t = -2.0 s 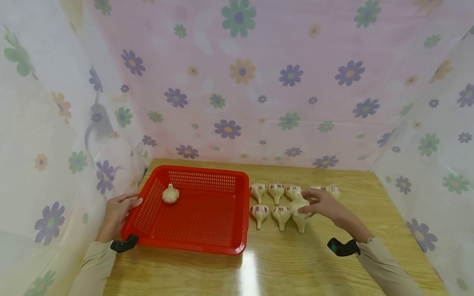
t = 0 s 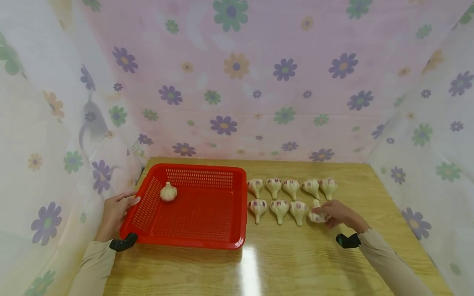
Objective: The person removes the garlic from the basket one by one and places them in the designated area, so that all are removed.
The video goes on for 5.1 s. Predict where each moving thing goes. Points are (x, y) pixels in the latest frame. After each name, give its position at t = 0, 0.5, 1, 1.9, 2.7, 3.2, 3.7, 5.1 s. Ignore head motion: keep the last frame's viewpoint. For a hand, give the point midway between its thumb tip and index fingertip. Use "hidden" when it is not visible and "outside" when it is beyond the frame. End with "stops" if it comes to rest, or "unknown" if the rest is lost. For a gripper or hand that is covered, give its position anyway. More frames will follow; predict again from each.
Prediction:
right hand: (325, 212) (324, 212) (323, 210) (323, 210) (287, 185) (255, 183) (231, 183) (186, 193)

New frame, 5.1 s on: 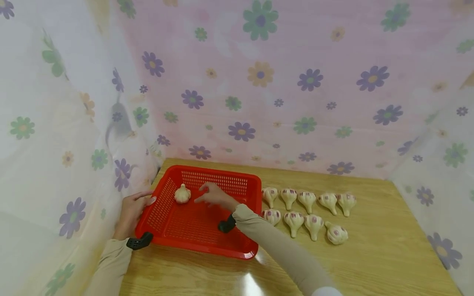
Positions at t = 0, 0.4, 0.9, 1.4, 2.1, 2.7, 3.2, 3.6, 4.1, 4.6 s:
white garlic bulb: (182, 195) (182, 195) (180, 194) (172, 207) (161, 221) (175, 216) (201, 205) (212, 203) (224, 202) (241, 205)
right hand: (200, 197) (191, 191) (185, 195) (176, 207) (167, 218) (178, 212) (202, 202) (213, 200) (224, 199) (241, 202)

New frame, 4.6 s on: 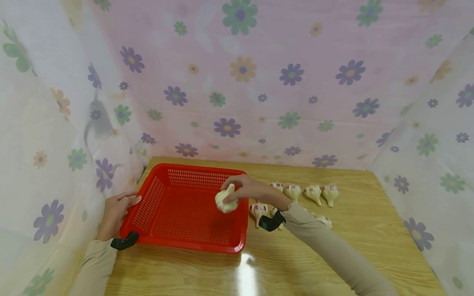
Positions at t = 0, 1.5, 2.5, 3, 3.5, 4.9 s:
white garlic bulb: (227, 200) (280, 208) (307, 209) (324, 215) (339, 218) (340, 222)
right hand: (227, 197) (281, 205) (309, 206) (332, 213) (346, 217) (348, 219)

